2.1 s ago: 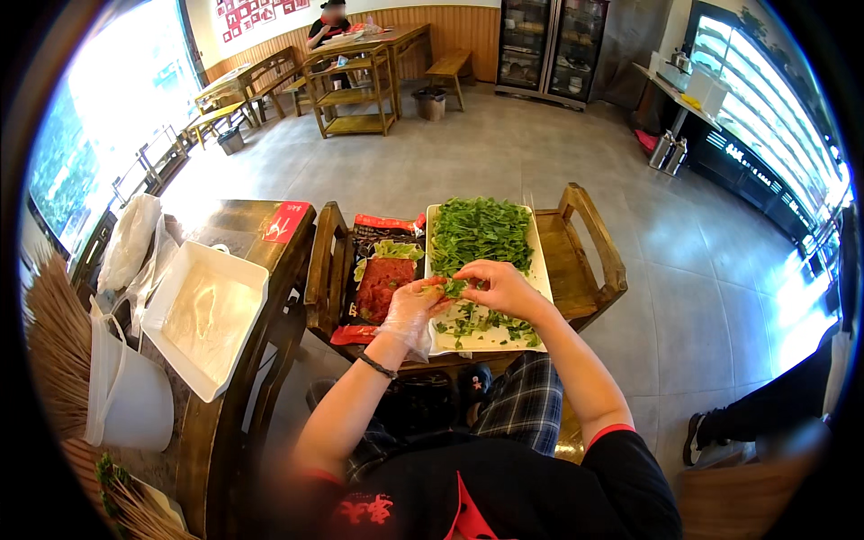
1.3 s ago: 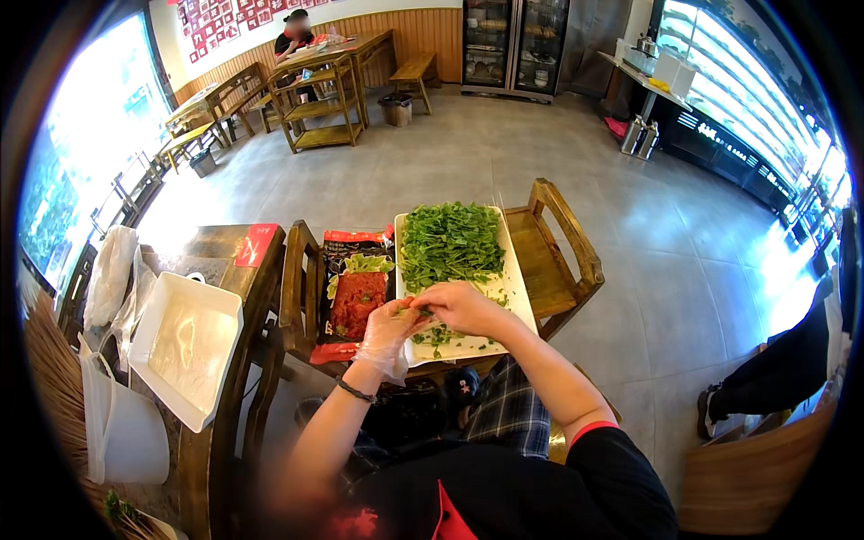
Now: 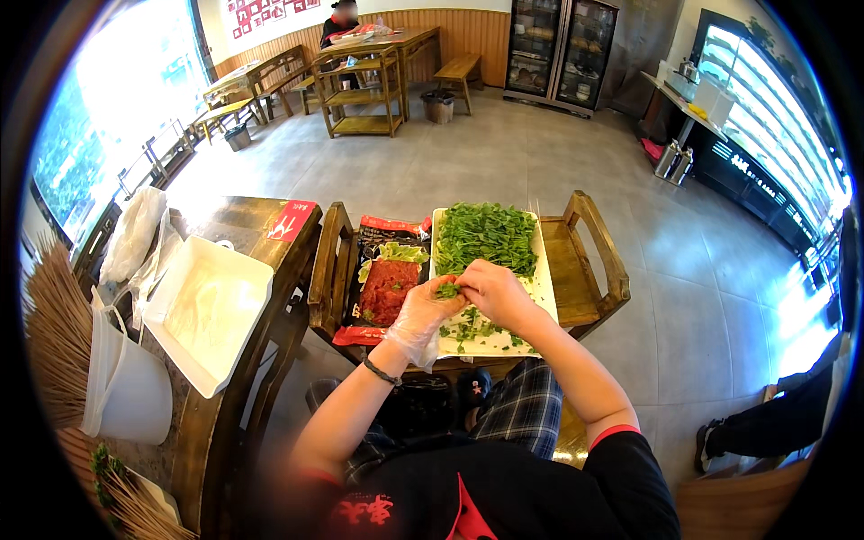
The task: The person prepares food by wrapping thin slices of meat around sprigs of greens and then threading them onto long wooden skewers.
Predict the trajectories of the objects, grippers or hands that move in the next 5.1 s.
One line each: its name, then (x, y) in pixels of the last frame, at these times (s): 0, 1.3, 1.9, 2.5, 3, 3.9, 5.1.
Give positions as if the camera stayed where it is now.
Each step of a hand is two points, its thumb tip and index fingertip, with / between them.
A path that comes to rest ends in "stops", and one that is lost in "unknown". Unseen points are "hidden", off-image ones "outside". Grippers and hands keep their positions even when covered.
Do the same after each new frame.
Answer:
meat slice wrapped around greens: (447, 289) (432, 287) (427, 293) hidden hidden (418, 288) (427, 304)
long wooden skewers: hidden hidden hidden (544, 238) (562, 218) (541, 326) (550, 334)
left hand: (460, 298)/(462, 285) (432, 287)/(434, 280) (426, 294)/(427, 283) (416, 301)/(416, 283) (411, 318)/(420, 276) (418, 289)/(422, 280) (433, 304)/(436, 296)
right hand: (466, 291)/(461, 283) (489, 287)/(478, 273) (542, 270)/(544, 272) (543, 262)/(548, 267) (559, 231)/(559, 229) (487, 342)/(477, 338) (477, 324)/(463, 314)

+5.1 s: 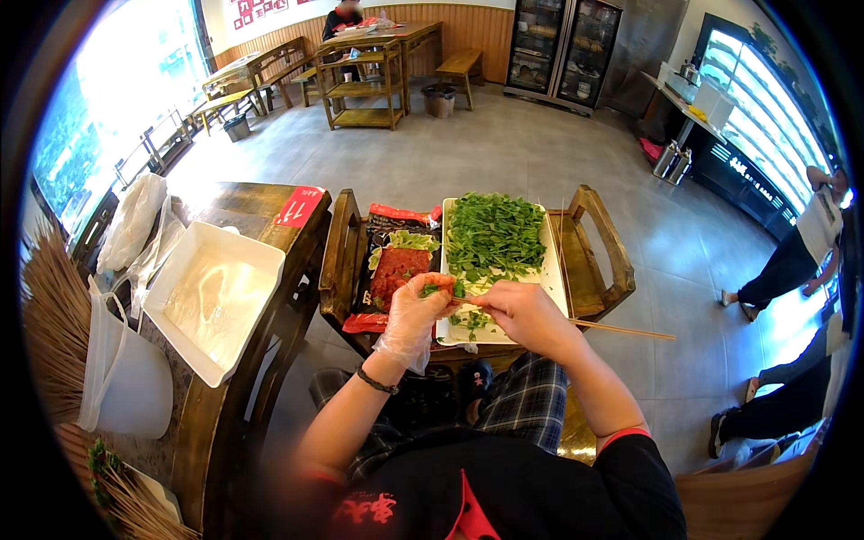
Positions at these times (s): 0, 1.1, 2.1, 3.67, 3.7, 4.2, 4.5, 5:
meat slice wrapped around greens: (441, 290) (435, 285) (440, 282) (420, 278) (416, 279) (378, 272) stops
long wooden skewers: (564, 320) (548, 329) (540, 335) (485, 361) (484, 362) (466, 342) (449, 341) (441, 337)
left hand: (447, 290)/(450, 282) (441, 284)/(444, 273) (439, 287)/(437, 267) (418, 287)/(419, 262) (417, 287)/(418, 261) (387, 282)/(379, 258) (374, 285)/(368, 261) (371, 286)/(363, 262)
right hand: (493, 310)/(479, 300) (478, 310)/(470, 302) (471, 304)/(463, 292) (456, 311)/(443, 311) (455, 311)/(442, 312) (461, 329)/(455, 334) (445, 324)/(438, 327) (437, 322)/(429, 334)

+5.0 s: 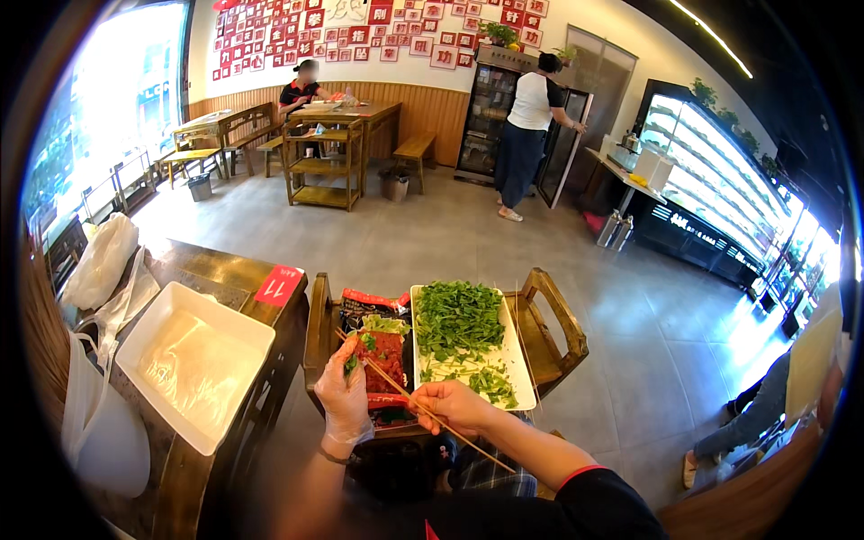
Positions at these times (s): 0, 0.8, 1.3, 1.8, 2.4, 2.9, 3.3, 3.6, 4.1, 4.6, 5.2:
meat slice wrapped around greens: (359, 351) (331, 352) (200, 292) (183, 318) stops
long wooden skewers: (424, 409) (419, 401) (258, 316) (227, 350) stops
thin red meat slice: hidden hidden hidden hidden hidden hidden hidden hidden hidden (370, 343) (426, 362)
left hand: (356, 366)/(350, 344) (342, 359)/(322, 335) (393, 377)/(395, 367) (382, 386)/(382, 373) (370, 347)/(369, 339) (358, 356)/(359, 350) (362, 354)/(363, 352) (379, 365)/(371, 365) (373, 373)/(368, 369) (371, 348)/(378, 346) (433, 357)/(434, 352)
right hand: (417, 396)/(410, 407) (420, 397)/(413, 399) (276, 321)/(277, 319) (266, 313)/(263, 303) (461, 344)/(467, 339) (453, 348)/(460, 339) (464, 342)/(469, 338) (463, 340)/(466, 337) (454, 335)/(460, 330) (461, 330)/(462, 328) (468, 337)/(464, 336)

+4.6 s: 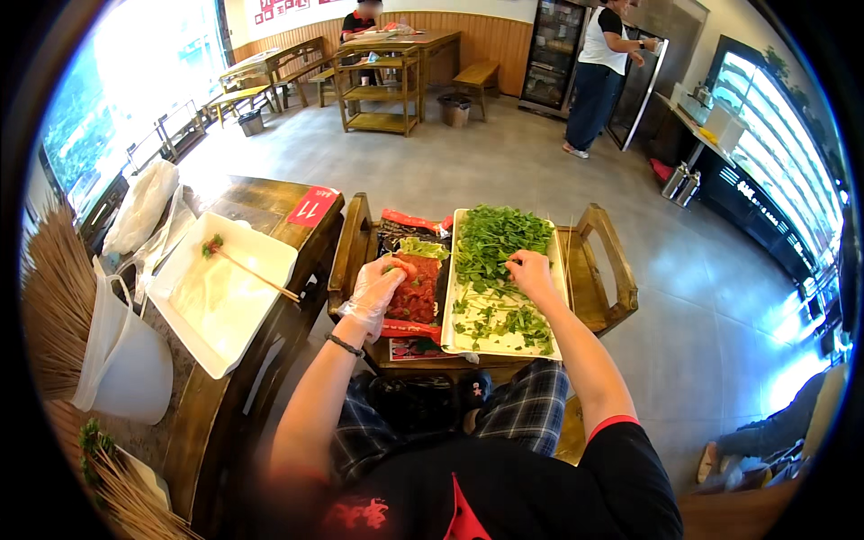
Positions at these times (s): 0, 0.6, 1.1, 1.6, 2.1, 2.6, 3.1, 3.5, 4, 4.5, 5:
thin red meat slice: (402, 267) (460, 293) (466, 296) (463, 299) (463, 304) (462, 304) (456, 304) (429, 296) hidden hidden hidden
sprig of greens: (505, 271) (502, 273) (461, 293) (470, 295) (468, 299) (461, 300) (452, 298) (430, 288) (447, 314) (443, 303) (439, 291)
left hand: (403, 273)/(411, 271) (468, 287)/(470, 282) (474, 299)/(471, 284) (464, 297)/(465, 289) (464, 303)/(465, 292) (465, 303)/(466, 292) (458, 299)/(460, 292) (429, 287)/(428, 277) (459, 318)/(461, 306) (469, 296)/(477, 286) (444, 275)/(446, 268)
right hand: (506, 262)/(508, 260) (509, 270)/(506, 268) (483, 302)/(476, 292) (486, 287)/(480, 281) (482, 288)/(483, 289) (476, 300)/(479, 294) (475, 300)/(479, 294) (456, 375)/(449, 372) (468, 320)/(463, 312) (485, 304)/(488, 303) (517, 298)/(511, 276)

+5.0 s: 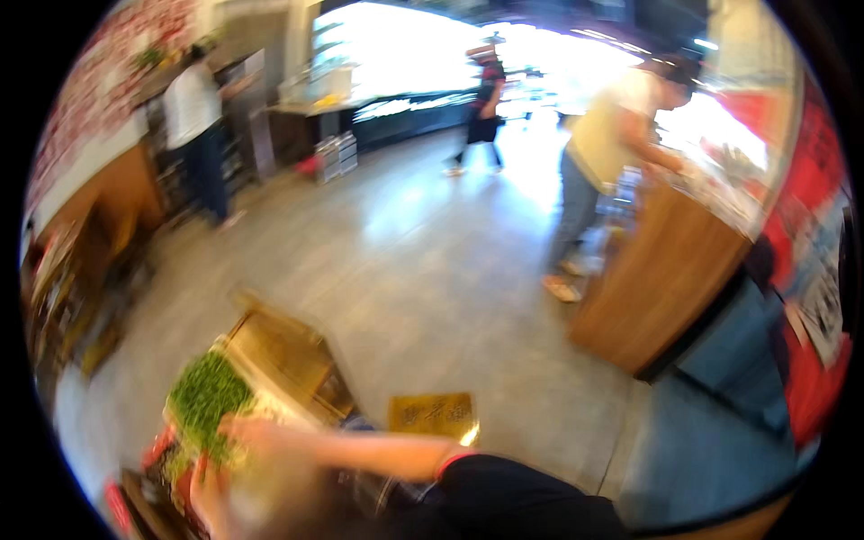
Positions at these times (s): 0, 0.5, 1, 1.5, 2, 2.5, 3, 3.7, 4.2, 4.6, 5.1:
thin red meat slice: hidden (207, 470) (219, 470) (222, 471) (229, 453) (230, 446) (234, 459) (233, 459) (228, 461) (238, 468) (233, 469)
sprig of greens: (212, 480) (201, 475) (214, 475) (219, 474) (220, 455) (224, 452) (227, 457) (225, 460) (223, 459) (236, 473) (228, 474)
sprig of greens: hidden hidden hidden (234, 411) (235, 411) (228, 437) (234, 452) (240, 457) (233, 455) (248, 465) (239, 461)
left hand: (205, 463)/(204, 453) (202, 469)/(199, 461) (217, 471)/(212, 462) (223, 472)/(217, 464) (226, 449)/(222, 440) (226, 444)/(225, 435) (230, 451)/(229, 442) (229, 458)/(227, 448) (228, 459)/(224, 450) (237, 467)/(235, 459) (228, 468)/(226, 460)
right hand: (244, 439)/(223, 429) (268, 390)/(261, 389) (264, 404)/(265, 403) (235, 411)/(232, 405) (235, 405)/(234, 399) (242, 437)/(235, 432) (223, 449)/(217, 443) (235, 453)/(232, 450) (220, 445)/(216, 442) (247, 462)/(237, 462) (227, 380)/(225, 373)

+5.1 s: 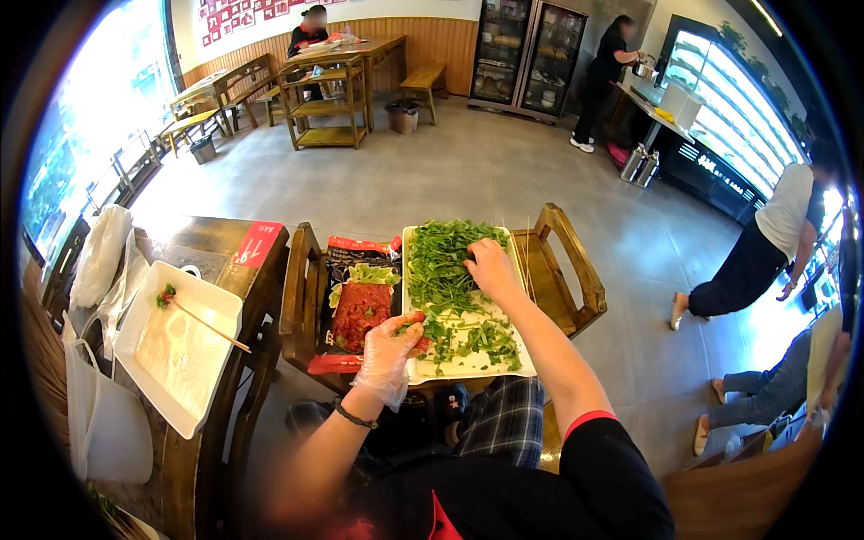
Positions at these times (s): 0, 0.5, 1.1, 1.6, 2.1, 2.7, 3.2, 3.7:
thin red meat slice: (419, 329) (420, 323) (427, 332) (428, 339) (434, 341) (419, 349) hidden hidden
leafy sprig of greens: (467, 252) (475, 245) (424, 320) (426, 323) (426, 332) (432, 337) (424, 335) hidden
left hand: (418, 326)/(418, 317) (423, 320)/(424, 310) (434, 325)/(435, 311) (432, 332)/(432, 317) (438, 344)/(442, 326) (423, 337)/(428, 328) (413, 337)/(416, 330) (399, 338)/(399, 330)
right hand: (469, 259)/(471, 252) (489, 248)/(493, 250) (441, 324)/(439, 315) (440, 326)/(433, 313) (449, 342)/(441, 330) (531, 278)/(527, 277) (520, 290)/(522, 289) (518, 289)/(521, 292)

